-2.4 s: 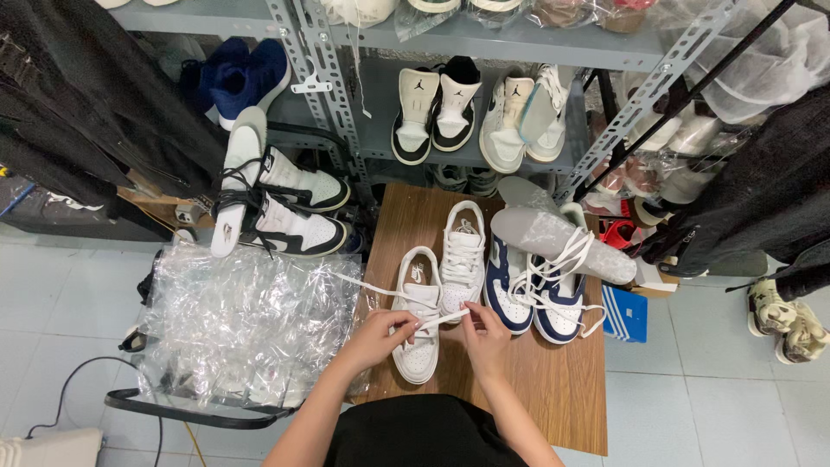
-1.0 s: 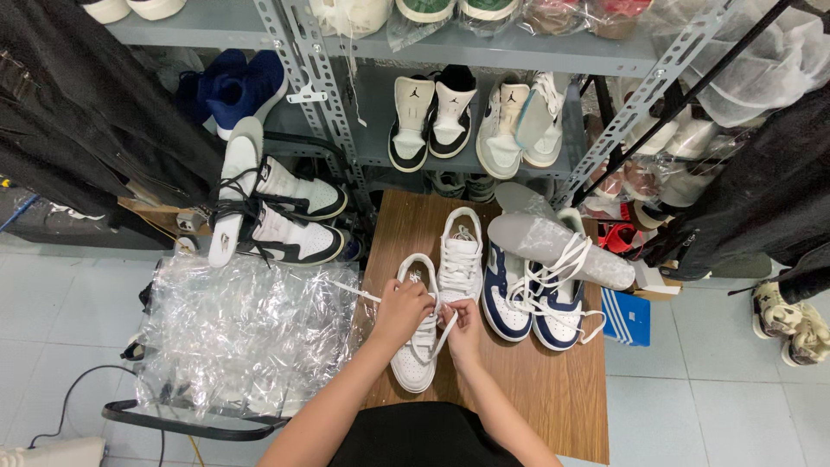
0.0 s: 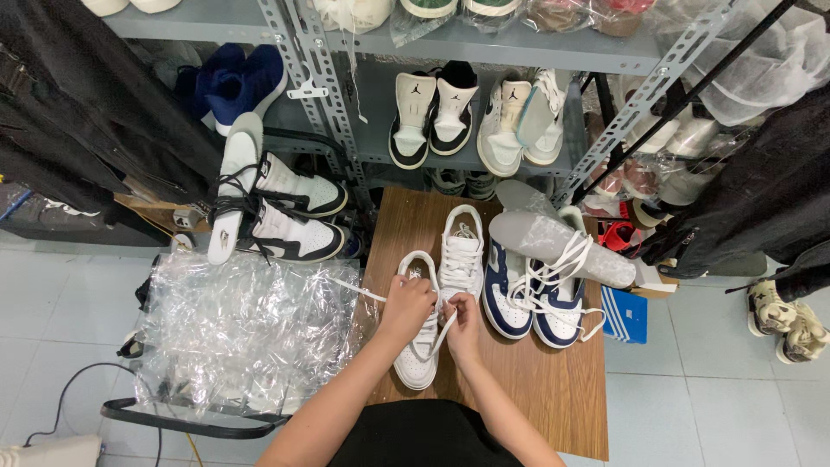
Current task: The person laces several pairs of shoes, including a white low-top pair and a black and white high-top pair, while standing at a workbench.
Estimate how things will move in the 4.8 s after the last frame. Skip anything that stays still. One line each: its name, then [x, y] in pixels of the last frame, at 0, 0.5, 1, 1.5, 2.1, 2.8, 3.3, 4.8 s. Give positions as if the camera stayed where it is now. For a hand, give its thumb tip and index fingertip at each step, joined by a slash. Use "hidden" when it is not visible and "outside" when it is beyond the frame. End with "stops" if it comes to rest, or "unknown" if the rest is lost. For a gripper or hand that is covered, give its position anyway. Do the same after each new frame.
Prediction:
white shoelace: [436, 332] [434, 331] [431, 328] [400, 305] [418, 312] [404, 312] [406, 319] [390, 327]
left hand: [430, 306]/[430, 304] [431, 307]/[429, 302] [426, 298]/[426, 297] [354, 292]/[345, 292] [395, 313]/[384, 283] [389, 325]/[384, 299] [397, 324]/[395, 312] [366, 311]/[369, 295]
right hand: [445, 305]/[450, 302] [445, 302]/[451, 293] [444, 309]/[435, 294] [442, 308]/[434, 296] [461, 291]/[459, 296] [412, 318]/[416, 299] [407, 309]/[411, 304] [404, 358]/[403, 350]

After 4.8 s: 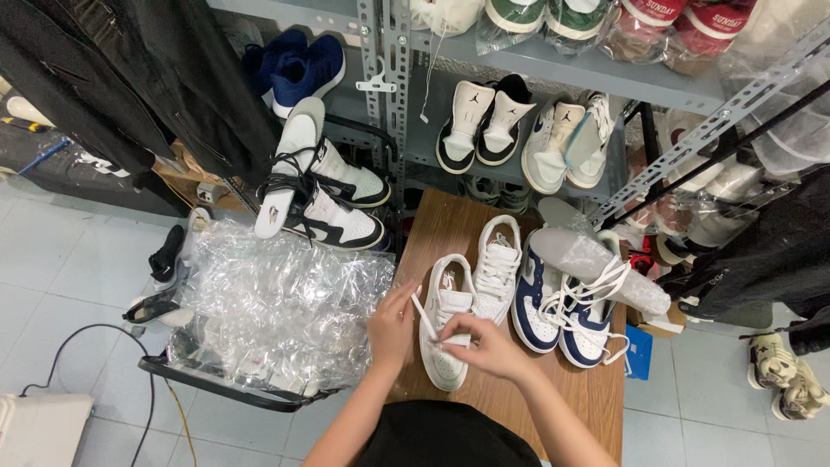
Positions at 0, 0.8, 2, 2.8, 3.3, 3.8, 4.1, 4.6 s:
white shoelace: [431, 319] [437, 320] [439, 320] [443, 309] [464, 296] [457, 332] [444, 325] [464, 310]
left hand: [408, 301]/[413, 285] [425, 300]/[422, 294] [433, 300]/[437, 289] [431, 294]/[434, 289] [436, 307]/[437, 287] [478, 315]/[464, 297] [451, 308]/[444, 283] [452, 284]/[452, 283]
right hand: [444, 350]/[442, 343] [432, 367]/[436, 357] [446, 301]/[443, 298] [460, 296]/[464, 292] [555, 271]/[554, 272] [466, 354]/[469, 361] [450, 359]/[452, 362] [523, 311]/[514, 314]

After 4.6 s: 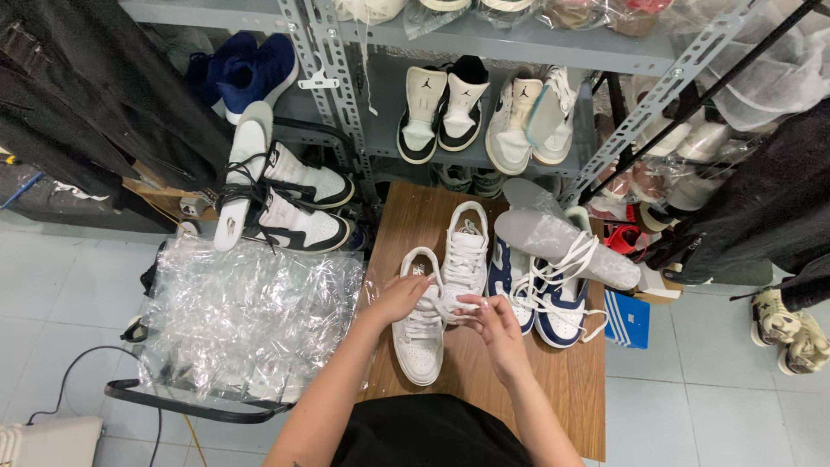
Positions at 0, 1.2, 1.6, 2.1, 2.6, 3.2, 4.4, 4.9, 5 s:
white shoelace: [434, 309] [417, 300] [424, 299] [444, 303] [440, 308] [440, 309] [417, 304] stops
left hand: [425, 283]/[428, 281] [374, 273]/[390, 283] [374, 286]/[356, 262] [445, 305]/[442, 299] [443, 309]/[439, 307] [435, 304]/[436, 306] [415, 294]/[410, 294] [402, 295]/[404, 284] [403, 295]/[406, 287]
right hand: [488, 306]/[479, 310] [499, 319]/[497, 312] [500, 300]/[509, 296] [503, 304]/[509, 293] [458, 311]/[461, 302] [468, 308]/[472, 302] [428, 293]/[434, 289] [420, 291]/[424, 288] [419, 290]/[424, 287]

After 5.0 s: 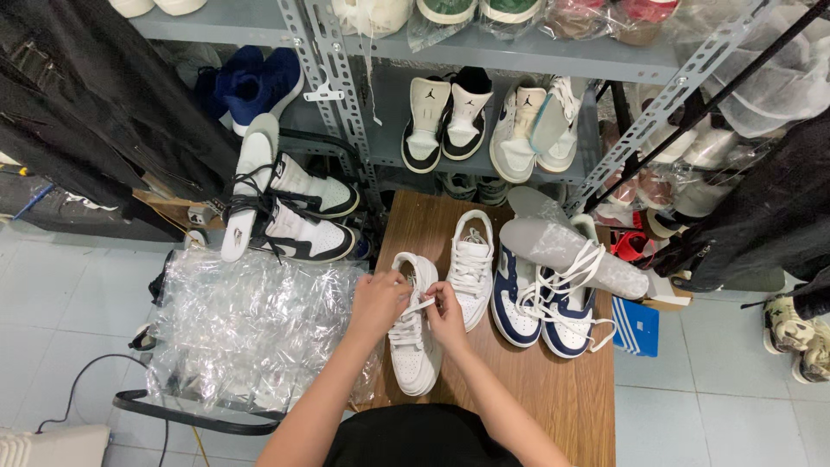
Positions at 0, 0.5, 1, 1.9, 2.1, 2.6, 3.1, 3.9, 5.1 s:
white shoelace: [415, 310] [430, 317] [437, 318] [434, 320] [432, 319] [419, 305] [425, 310] [430, 317] [405, 307]
left hand: [407, 302]/[409, 294] [429, 309]/[430, 303] [439, 311]/[442, 300] [427, 302]/[434, 300] [428, 301]/[432, 300] [389, 289]/[393, 287] [398, 308]/[400, 280] [426, 308]/[419, 293] [365, 304]/[363, 289]
right hand: [423, 296]/[428, 293] [445, 302]/[449, 294] [457, 303]/[455, 309] [451, 312]/[452, 295] [451, 313]/[445, 294] [448, 318]/[442, 295] [440, 290]/[444, 288] [437, 293]/[437, 289] [417, 312]/[414, 301]

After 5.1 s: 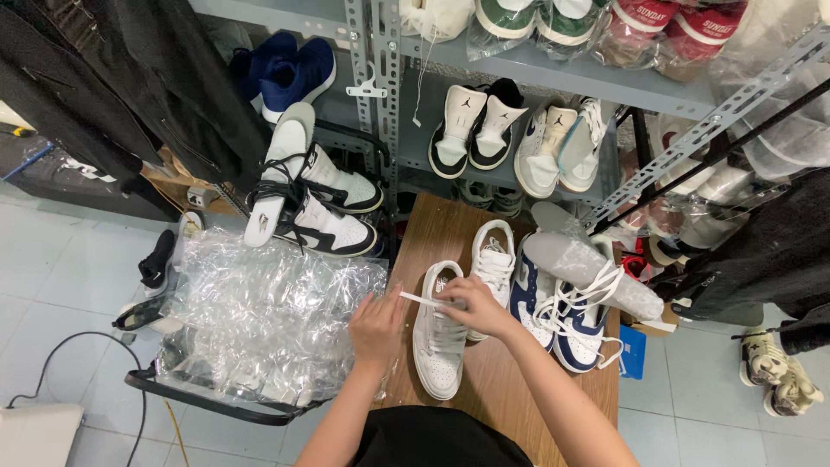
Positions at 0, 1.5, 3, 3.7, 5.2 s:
white shoelace: [434, 306] [433, 317] [440, 307] [442, 306] [449, 316]
left hand: [399, 299]/[397, 284] [423, 306]/[423, 304] [431, 300]/[430, 294] [427, 298]/[427, 290] [438, 294]/[428, 287]

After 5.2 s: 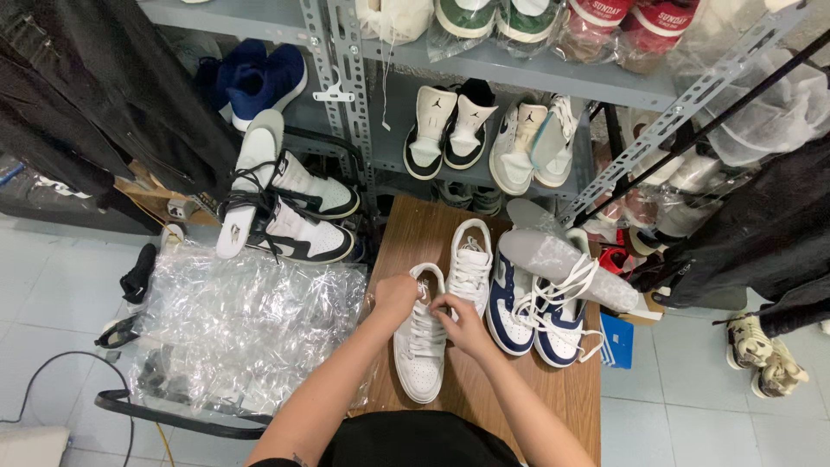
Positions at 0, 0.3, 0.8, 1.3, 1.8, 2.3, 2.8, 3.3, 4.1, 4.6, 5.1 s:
white low-top sneaker: [420, 335] [420, 335] [414, 341] [401, 297] [408, 284] stops
white low-top sneaker: [468, 270] [468, 270] [468, 270] [460, 285] [453, 336] [454, 342] [454, 344] [459, 343] stops
white shoelace: [424, 320] [426, 322] [420, 324] [414, 283] stops
left hand: [419, 297]/[408, 290] [418, 294]/[417, 288] [420, 318]/[418, 309] [405, 271]/[399, 262] [442, 306]/[446, 290] [446, 303]/[445, 299] [452, 307]/[449, 298] [434, 306]/[436, 298] [461, 336]/[464, 327] [404, 281]/[415, 285] [402, 311]/[405, 327]
right hand: [436, 313]/[432, 308] [439, 318]/[438, 314] [430, 314]/[433, 309] [433, 325]/[482, 294] [442, 374]/[479, 344] [469, 308]/[467, 305] [465, 314]/[464, 311] [491, 298]/[485, 310] [470, 338]/[458, 332] [492, 341]/[485, 333] [503, 310]/[503, 303]

